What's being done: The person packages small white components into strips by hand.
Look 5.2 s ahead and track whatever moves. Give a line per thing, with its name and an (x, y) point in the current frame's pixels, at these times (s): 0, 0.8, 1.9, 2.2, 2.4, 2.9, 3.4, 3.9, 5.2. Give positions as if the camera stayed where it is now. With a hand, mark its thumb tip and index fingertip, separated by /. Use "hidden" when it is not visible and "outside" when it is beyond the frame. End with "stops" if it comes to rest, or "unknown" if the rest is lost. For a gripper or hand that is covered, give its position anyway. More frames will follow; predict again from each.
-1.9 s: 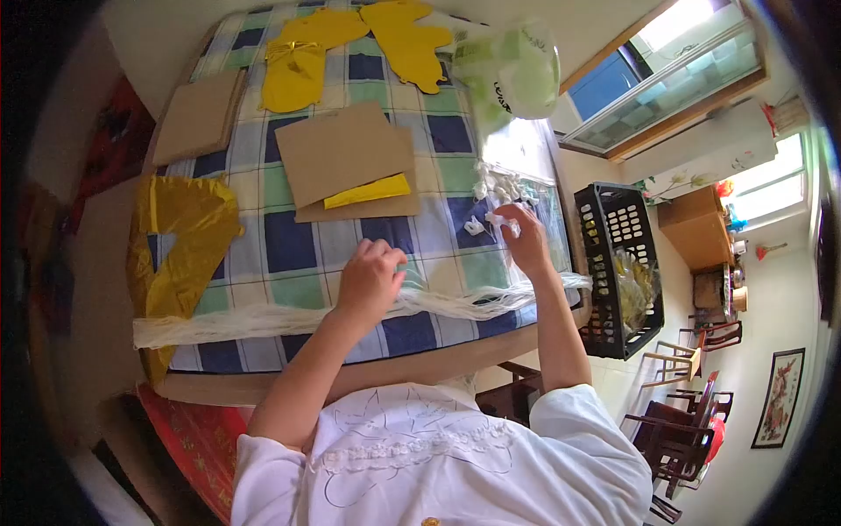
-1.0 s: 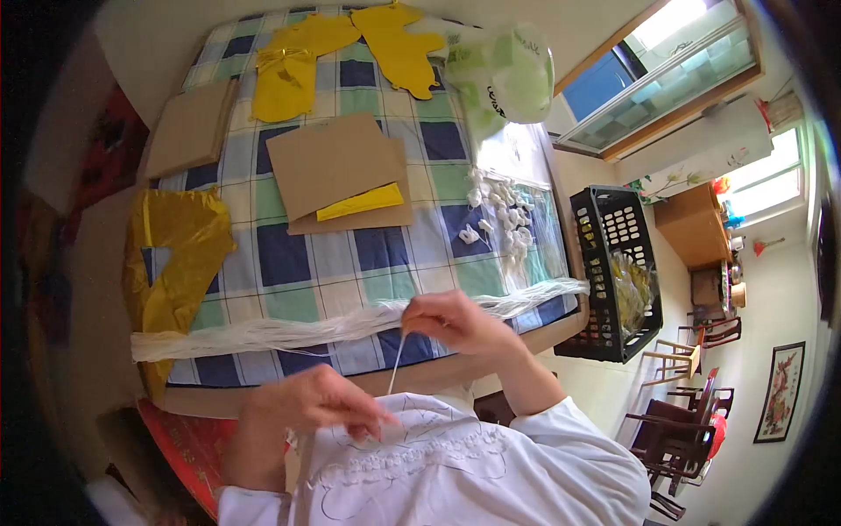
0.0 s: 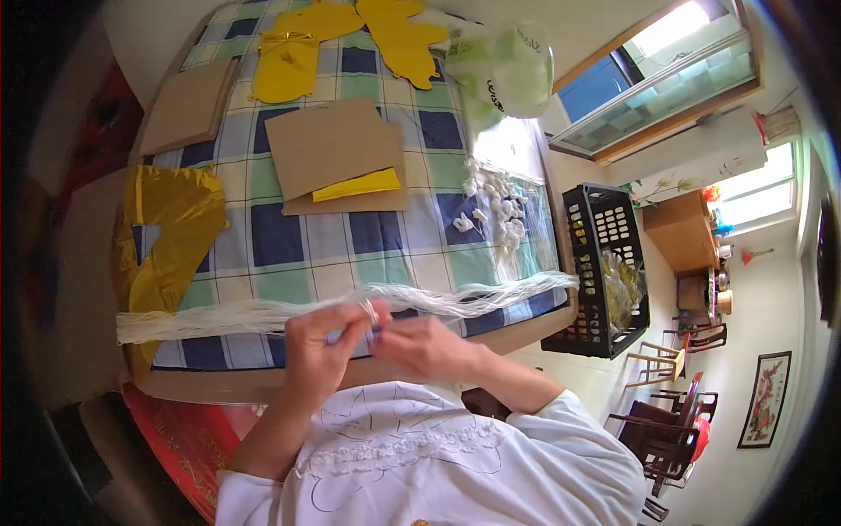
white ribbon strand: (371, 313) (373, 289) (388, 313) (385, 318) (384, 318) (393, 320) (395, 307) (408, 326) (391, 305)
left hand: (367, 318)/(377, 309) (379, 321)/(378, 300) (389, 319)/(388, 324) (378, 314)/(383, 323) (377, 313)/(380, 321) (388, 326)/(387, 317) (395, 312)/(388, 303) (396, 327)/(392, 323) (386, 308)/(384, 305)
right hand: (387, 364)/(381, 350) (387, 360)/(384, 339) (400, 326)/(395, 308) (399, 329)/(391, 313) (393, 336)/(388, 323) (407, 321)/(407, 315) (408, 308)/(405, 300) (409, 303)/(408, 295) (403, 306)/(402, 297)

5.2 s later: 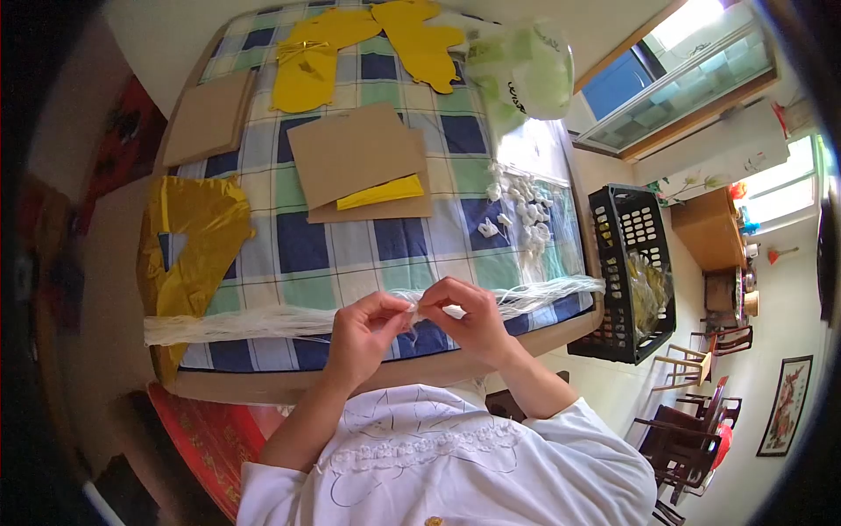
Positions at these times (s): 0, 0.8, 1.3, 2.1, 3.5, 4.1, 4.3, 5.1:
white ribbon strand: (414, 312) (409, 293) (395, 292) (407, 308) (489, 219) hidden hidden hidden
white ribbon strand: hidden hidden hidden hidden hidden hidden (415, 298) (398, 296)
left hand: (408, 315)/(407, 312) (397, 296)/(400, 286) (386, 297)/(387, 289) (397, 310)/(400, 306) (400, 316)/(408, 305) (389, 308)/(389, 303) (401, 310)/(400, 306) (368, 292)/(366, 288)
right hand: (425, 313)/(425, 305) (401, 318)/(403, 305) (412, 307)/(415, 298) (429, 312)/(425, 307) (495, 223)/(500, 214) (444, 299)/(444, 294) (429, 303)/(430, 297) (438, 318)/(438, 309)

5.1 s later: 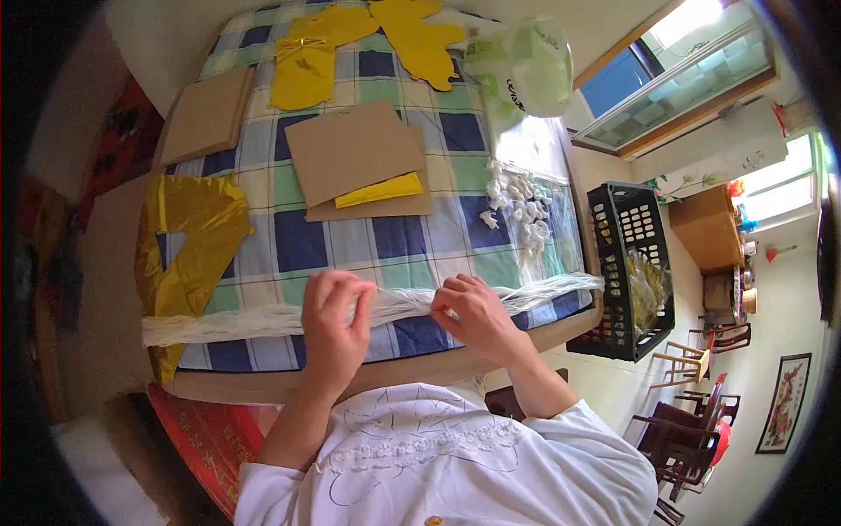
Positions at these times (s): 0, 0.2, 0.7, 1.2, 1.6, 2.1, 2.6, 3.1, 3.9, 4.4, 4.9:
white ribbon strand: (398, 295) (383, 292) (370, 323) (414, 320) (412, 320) (385, 305) (420, 341) (416, 328) (411, 321) (408, 319) (402, 323)
left hand: (368, 291)/(366, 287) (363, 297)/(362, 293) (263, 296)/(264, 301) (405, 327)/(406, 315) (402, 334)/(409, 326) (393, 328)/(395, 314) (403, 342)/(411, 336) (403, 332)/(407, 322) (405, 329)/(404, 319) (408, 326)/(407, 317) (400, 315)/(385, 310)
right hand: (438, 317)/(438, 307) (432, 317)/(426, 279) (424, 327)/(414, 324) (426, 332)/(421, 323) (426, 327)/(421, 317) (409, 365)/(405, 344) (425, 323)/(422, 314) (427, 326)/(420, 307) (429, 313)/(421, 306) (416, 325)/(407, 310) (416, 326)/(409, 315)

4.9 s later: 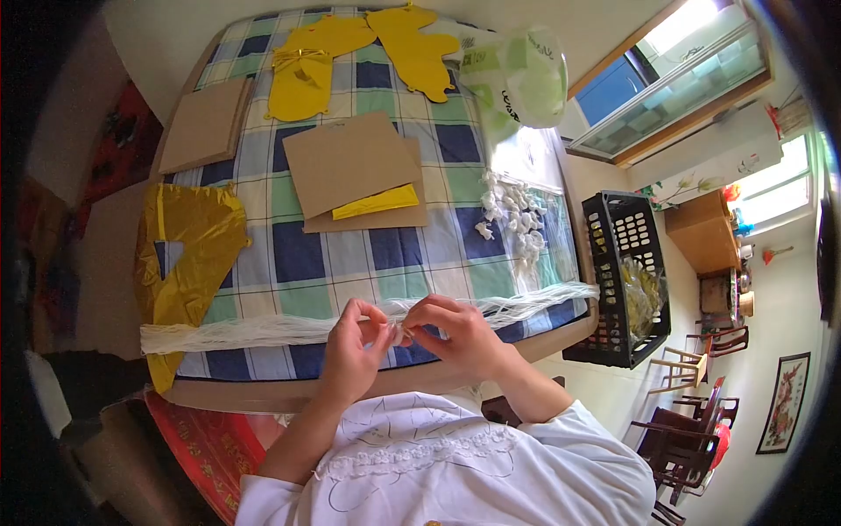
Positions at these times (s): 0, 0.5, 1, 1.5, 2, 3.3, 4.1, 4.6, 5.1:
white ribbon strand: (398, 334) (394, 345) (402, 320) (402, 321) (402, 325) (492, 257) stops
white ribbon strand: hidden hidden hidden hidden hidden (455, 301) (397, 332) (395, 341) (412, 361)
left hand: (396, 326)/(382, 321) (381, 314)/(399, 313) (392, 329)/(392, 324) (394, 327)/(391, 319) (395, 318)/(391, 315) (456, 319)/(453, 306) (387, 334)/(392, 331) (394, 352)/(397, 348) (404, 366)/(409, 359)
right hand: (412, 337)/(406, 326) (416, 343)/(408, 338) (420, 330)/(416, 321) (403, 339)/(402, 332) (408, 344)/(406, 337) (459, 318)/(458, 295) (410, 356)/(403, 340) (401, 368)/(398, 354) (412, 357)/(413, 339)

